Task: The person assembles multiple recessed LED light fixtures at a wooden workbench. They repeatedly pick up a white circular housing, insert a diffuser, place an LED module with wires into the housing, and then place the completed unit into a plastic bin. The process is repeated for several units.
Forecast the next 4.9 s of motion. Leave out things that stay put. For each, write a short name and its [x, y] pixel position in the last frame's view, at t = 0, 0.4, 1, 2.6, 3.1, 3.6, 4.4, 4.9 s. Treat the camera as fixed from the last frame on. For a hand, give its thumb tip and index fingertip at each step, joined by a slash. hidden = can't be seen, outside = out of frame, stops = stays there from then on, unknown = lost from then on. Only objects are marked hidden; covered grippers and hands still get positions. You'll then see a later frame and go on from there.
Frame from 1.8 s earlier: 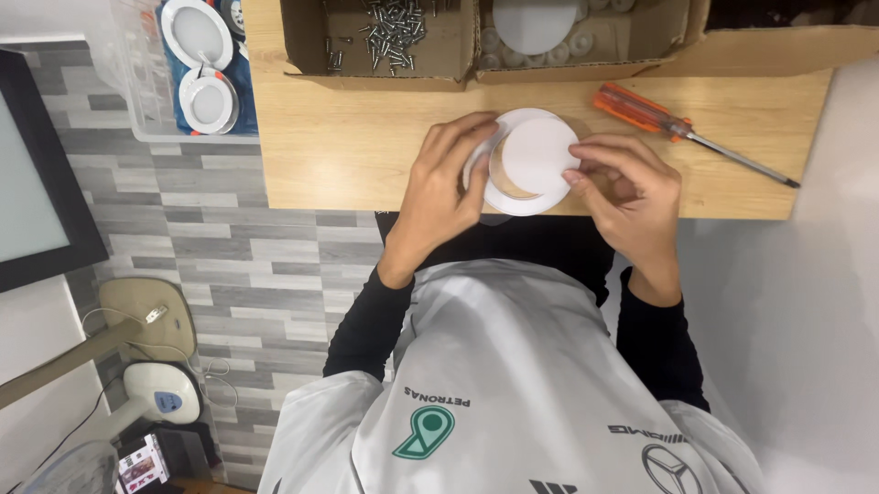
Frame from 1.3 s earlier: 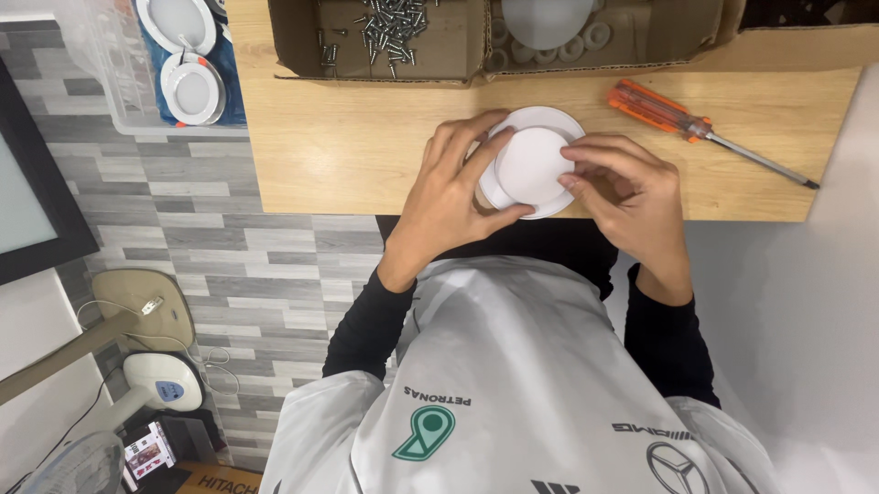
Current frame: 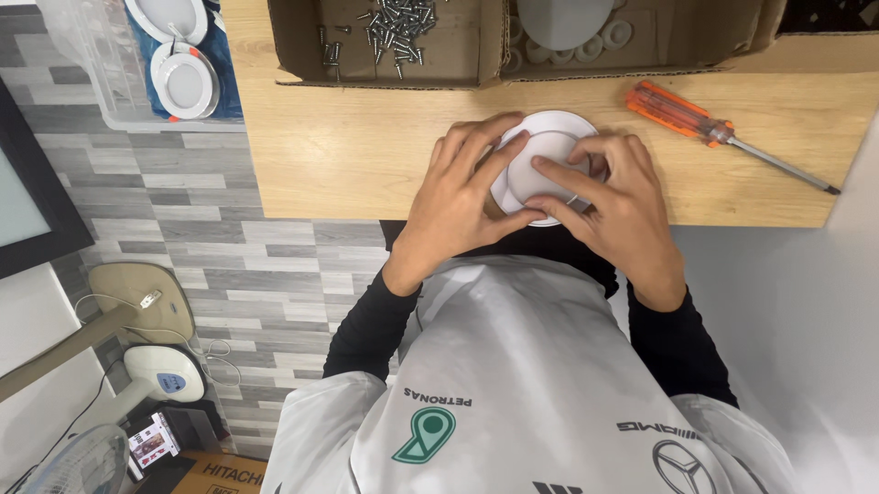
finned LED module with orange clips: hidden hidden hidden hidden [569, 232] [569, 195] [554, 176] [553, 173]
right hand: [533, 193]/[535, 159] [538, 203]/[543, 173] [551, 199]/[564, 187] [575, 198]/[580, 187] [685, 243]/[657, 186] [587, 188]/[605, 145] [575, 164]/[581, 136] [574, 162]/[580, 133]

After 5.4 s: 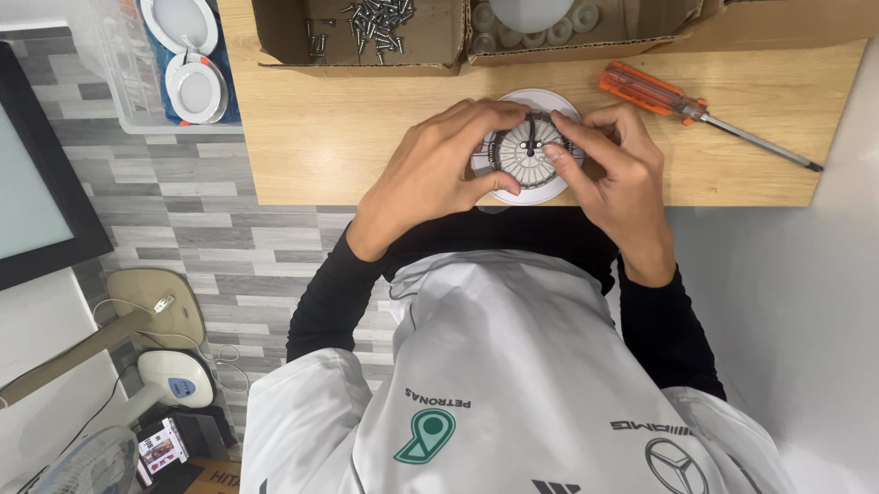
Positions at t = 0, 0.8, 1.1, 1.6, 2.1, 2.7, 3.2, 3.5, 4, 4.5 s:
white ring housing: [530, 147] [533, 143] [531, 142] [541, 142] [546, 150] [583, 196] stops
finned LED module with orange clips: [529, 150] [535, 148] [534, 147] [538, 149] [540, 154] [557, 197] stops
left hand: [528, 196]/[524, 122] [548, 185]/[570, 107] [548, 178]/[570, 100] [560, 181]/[563, 108] [571, 179]/[565, 117] [575, 232]/[585, 143] stops
right hand: [548, 143]/[553, 114] [547, 146]/[557, 122] [549, 143]/[560, 119] [574, 142]/[582, 113] [651, 168]/[625, 122] [551, 287]/[604, 125] [567, 282]/[610, 148] [559, 271]/[607, 150] [554, 268]/[606, 151] [570, 248]/[595, 118]

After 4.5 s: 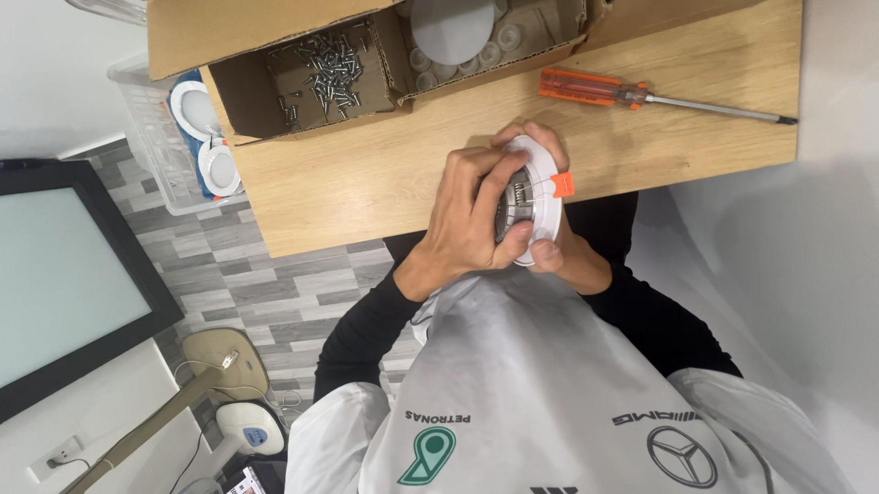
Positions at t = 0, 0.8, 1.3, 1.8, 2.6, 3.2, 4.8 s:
white ring housing: [537, 200] [547, 198] [530, 195] [464, 207] [185, 132] [203, 109] [173, 114]
white diffuser disc: hidden hidden hidden hidden hidden [202, 108] [173, 114]
finned LED module with orange clips: [514, 203] [513, 203] [495, 206] [392, 223] hidden hidden hidden
left hand: [531, 233]/[525, 154] [546, 239]/[541, 158] [537, 250]/[518, 158] [421, 258]/[385, 181] [175, 142]/[182, 137] [209, 118]/[214, 122] unknown
right hand: [538, 247]/[536, 121] [546, 237]/[540, 111] [556, 224]/[503, 108] [478, 256]/[428, 145] [414, 255]/[412, 188] [406, 246]/[416, 192] [427, 251]/[431, 235]

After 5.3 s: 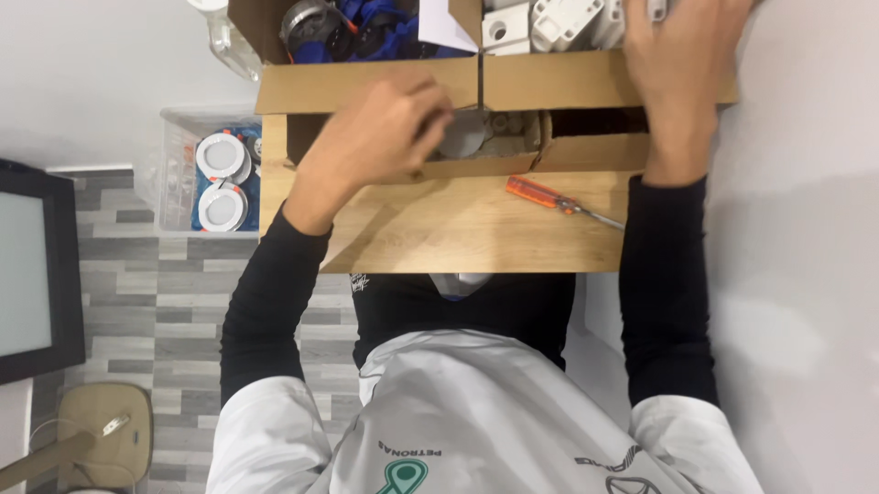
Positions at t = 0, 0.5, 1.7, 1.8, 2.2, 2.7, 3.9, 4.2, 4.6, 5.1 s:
white diffuser disc: [460, 133] [461, 125] [475, 137] [480, 144] [455, 220] [452, 230] [436, 219] [435, 218] [435, 214] [433, 200]
left hand: [441, 117]/[442, 118] [427, 150]/[445, 147] [460, 132]/[450, 140] [464, 148]/[466, 141] [437, 237]/[454, 233] [455, 254]/[450, 222] [444, 259]/[438, 208] [444, 259]/[440, 211] [444, 252]/[447, 250] [449, 250]/[448, 250]

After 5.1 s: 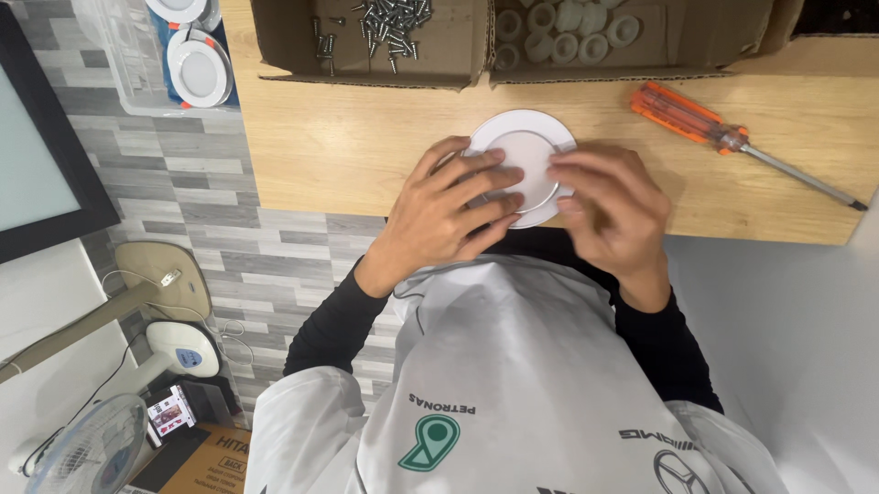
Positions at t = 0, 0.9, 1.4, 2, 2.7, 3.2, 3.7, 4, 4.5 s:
white diffuser disc: [519, 170] [512, 234] [523, 256] [525, 273] hidden hidden hidden hidden hidden
finned LED module with orange clips: hidden hidden hidden [549, 129] [534, 212] [534, 199] [527, 185] stops
left hand: [523, 216]/[520, 208] [489, 79]/[493, 70] unknown
right hand: [559, 197]/[548, 172] [556, 196]/[558, 204] [550, 198]/[551, 204] [658, 199]/[626, 176] [582, 206]/[589, 156] [576, 183]/[575, 151] [550, 182]/[561, 153] stops

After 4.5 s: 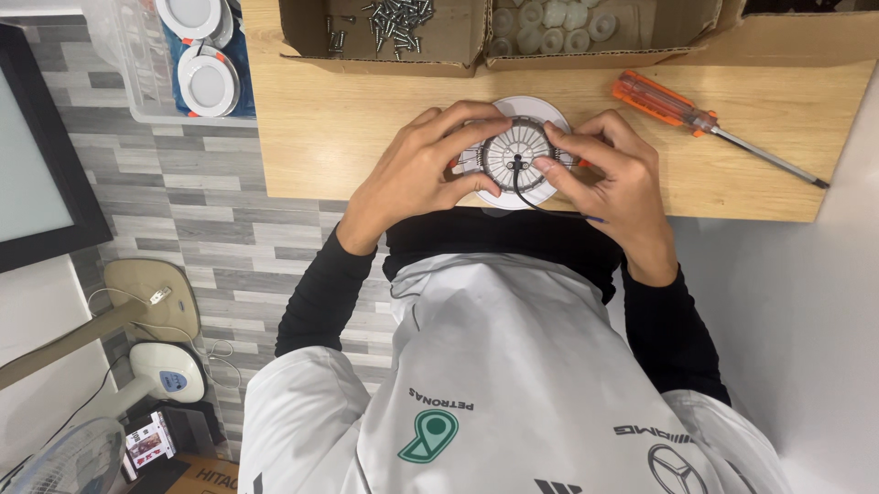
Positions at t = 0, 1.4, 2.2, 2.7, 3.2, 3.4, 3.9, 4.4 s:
left hand: [508, 197]/[512, 126] [513, 194]/[513, 127] [535, 193]/[564, 139] [538, 195]/[563, 138] [539, 198]/[558, 133] [538, 191]/[550, 137] [539, 192]/[539, 154] [553, 189]/[554, 141]
right hand: [540, 155]/[545, 130] [539, 157]/[545, 131] [542, 158]/[562, 122] [536, 159]/[557, 140] [537, 156]/[556, 148] [536, 157]/[555, 149] [543, 155]/[565, 143] [620, 137]/[613, 137]

